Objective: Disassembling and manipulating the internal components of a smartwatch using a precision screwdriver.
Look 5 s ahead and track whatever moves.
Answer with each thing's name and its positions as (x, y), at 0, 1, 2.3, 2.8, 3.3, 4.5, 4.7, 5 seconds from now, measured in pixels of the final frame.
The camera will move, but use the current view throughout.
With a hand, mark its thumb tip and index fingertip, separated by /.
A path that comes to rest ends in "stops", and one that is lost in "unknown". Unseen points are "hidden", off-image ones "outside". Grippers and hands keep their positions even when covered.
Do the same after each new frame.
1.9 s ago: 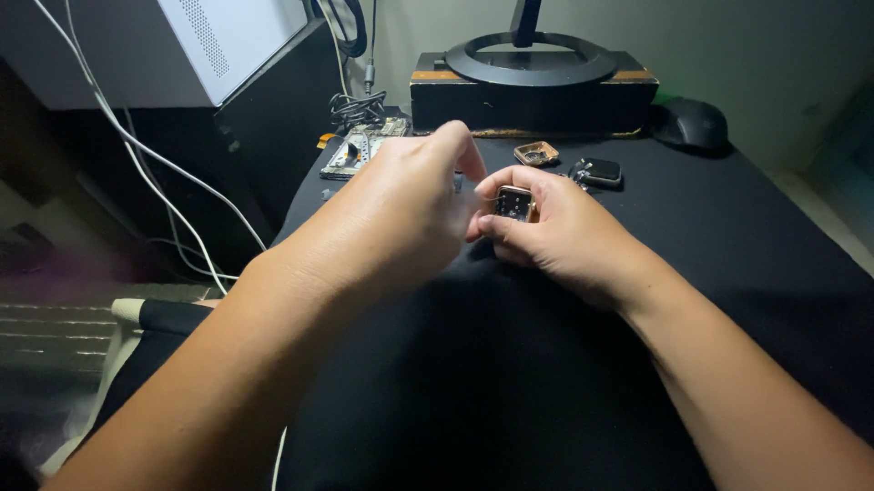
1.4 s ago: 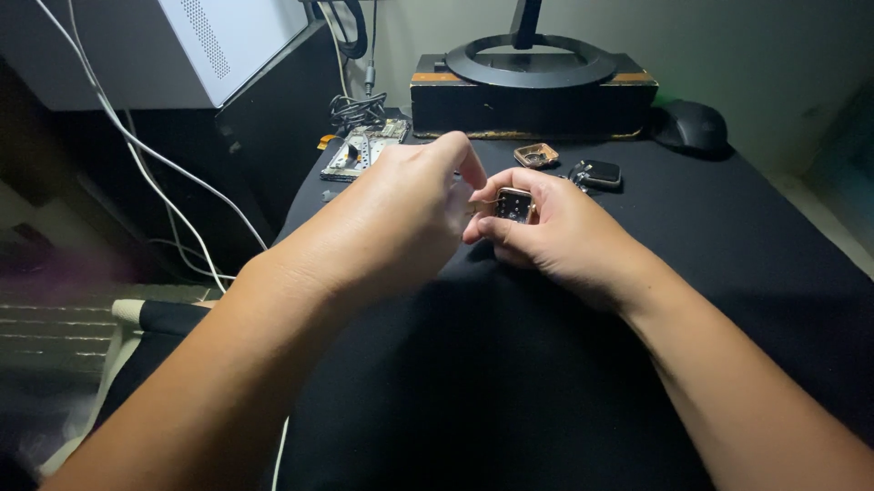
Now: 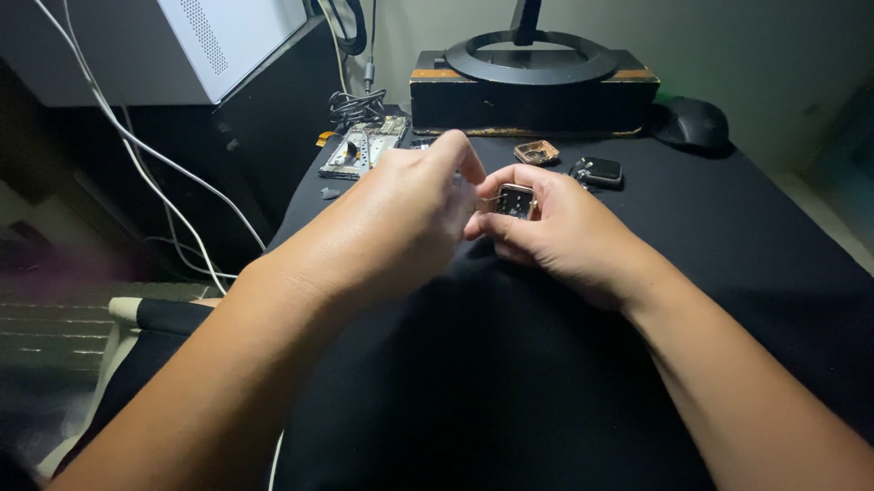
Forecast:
open rose-gold smartwatch body: (515, 202) (515, 201) (543, 185) (531, 190) (529, 192) (516, 201) stops
small precision screwdriver: (479, 199) (476, 200) (433, 212) (475, 200) (474, 200) (479, 204) stops
left hand: (479, 205)/(473, 192) (479, 219)/(474, 191) (431, 225)/(446, 207) (492, 210)/(478, 203) (488, 210)/(479, 199) (481, 207)/(486, 201) (483, 214)/(485, 204) (468, 202)/(481, 211)
right hand: (478, 227)/(471, 205) (479, 220)/(475, 201) (506, 199)/(507, 170) (494, 203)/(488, 189) (495, 204)/(484, 188) (494, 214)/(474, 204) (493, 216)/(472, 202) (491, 219)/(471, 209)

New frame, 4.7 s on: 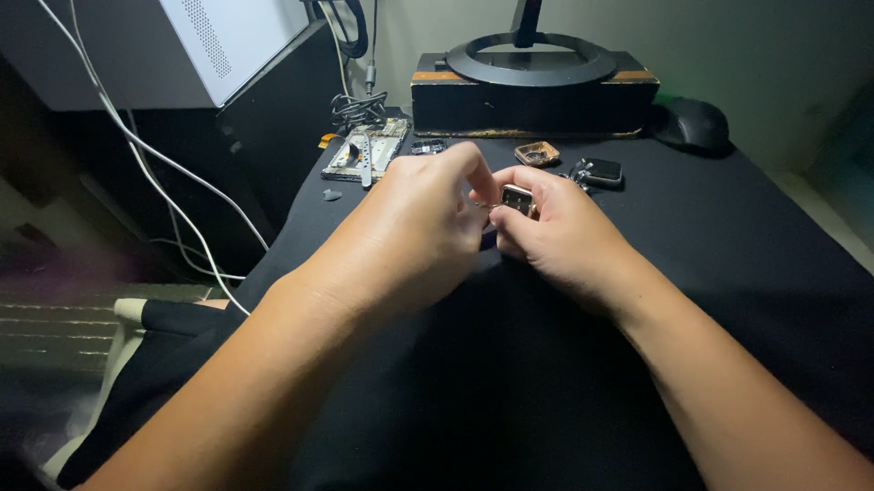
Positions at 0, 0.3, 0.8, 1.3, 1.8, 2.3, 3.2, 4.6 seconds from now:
small precision screwdriver: (481, 206) (485, 209) (482, 207) (461, 199) (467, 206) (469, 205) (462, 212) (467, 214)
left hand: (484, 215)/(486, 205) (469, 203)/(481, 212) (469, 203)/(469, 204) (482, 206)/(471, 199) (477, 213)/(475, 192) (479, 216)/(479, 195) stops

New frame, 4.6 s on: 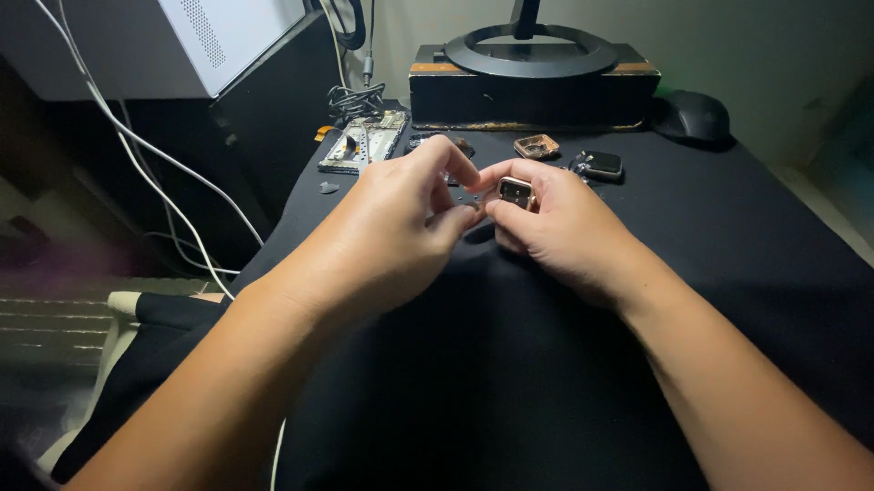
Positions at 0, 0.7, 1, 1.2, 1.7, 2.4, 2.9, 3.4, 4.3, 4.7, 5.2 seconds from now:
open rose-gold smartwatch body: (515, 194) (544, 177) (542, 178) (538, 179) (525, 184) (523, 185) (511, 187) stops
small precision screwdriver: (466, 206) (432, 218) (431, 220) (419, 216) (481, 192) (492, 191) (484, 193) (482, 194) (478, 195) (491, 195) (492, 194)
left hand: (477, 214)/(472, 193) (433, 221)/(459, 218) (420, 224)/(453, 208) (414, 218)/(430, 196) (500, 196)/(498, 196) (492, 198)/(494, 195) (480, 197)/(487, 199) (484, 195)/(491, 192) (496, 205)/(488, 188) (472, 182)/(485, 199) (472, 186)/(483, 192)
right hand: (485, 210)/(467, 198) (524, 196)/(526, 153) (524, 210)/(523, 153) (519, 211)/(513, 157) (507, 194)/(482, 178) (504, 197)/(484, 181) (500, 196)/(466, 177) (501, 196)/(468, 174) (504, 203)/(467, 181) (503, 196)/(469, 183) (502, 195)/(469, 179)

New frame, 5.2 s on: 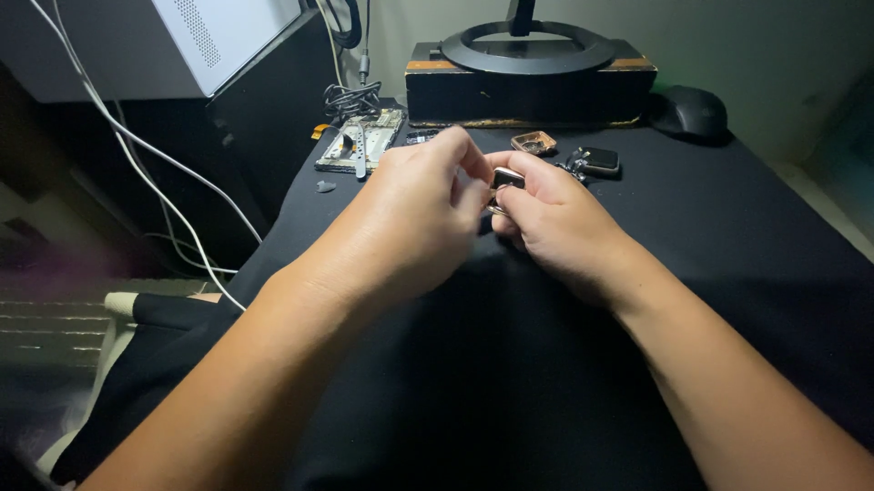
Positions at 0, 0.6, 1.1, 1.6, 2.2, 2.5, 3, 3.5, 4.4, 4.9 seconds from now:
open rose-gold smartwatch body: (507, 184) (508, 184) (507, 183) (507, 184) (508, 183) (508, 184) (515, 180) (529, 178) stops
small precision screwdriver: (489, 191) (487, 189) (487, 191) (484, 191) (484, 189) (485, 191) (439, 191) (415, 215) (463, 193) (484, 192)
left hand: (469, 184)/(480, 189) (486, 187)/(485, 181) (472, 183)/(483, 191) (468, 182)/(480, 188) (484, 190)/(486, 176) (479, 191)/(483, 189) (434, 199)/(442, 186) (417, 215)/(441, 211) (490, 195)/(480, 193) (495, 198)/(494, 197)
right hand: (499, 193)/(466, 177) (497, 196)/(466, 174) (500, 195)/(464, 177) (499, 196)/(465, 178) (498, 195)/(465, 173) (499, 200)/(466, 177) (498, 207)/(476, 160) (513, 207)/(499, 150) (504, 205)/(489, 156) (504, 205)/(481, 164)

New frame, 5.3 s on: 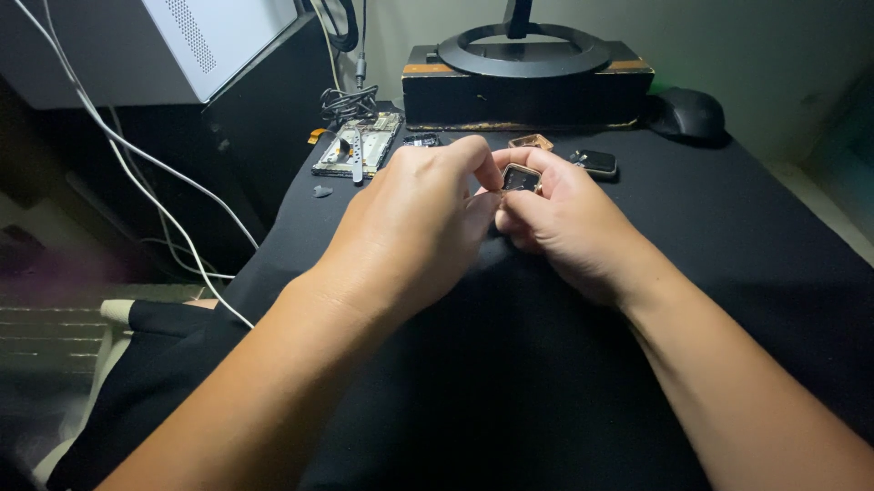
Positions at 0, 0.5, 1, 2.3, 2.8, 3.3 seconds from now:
left hand: (486, 204)/(488, 197) (479, 189)/(486, 207) (478, 203)/(486, 188) (480, 203)/(485, 190) (474, 211)/(478, 186) (469, 185)/(481, 191)
right hand: (501, 200)/(482, 173) (493, 208)/(481, 188) (504, 210)/(467, 184) stops

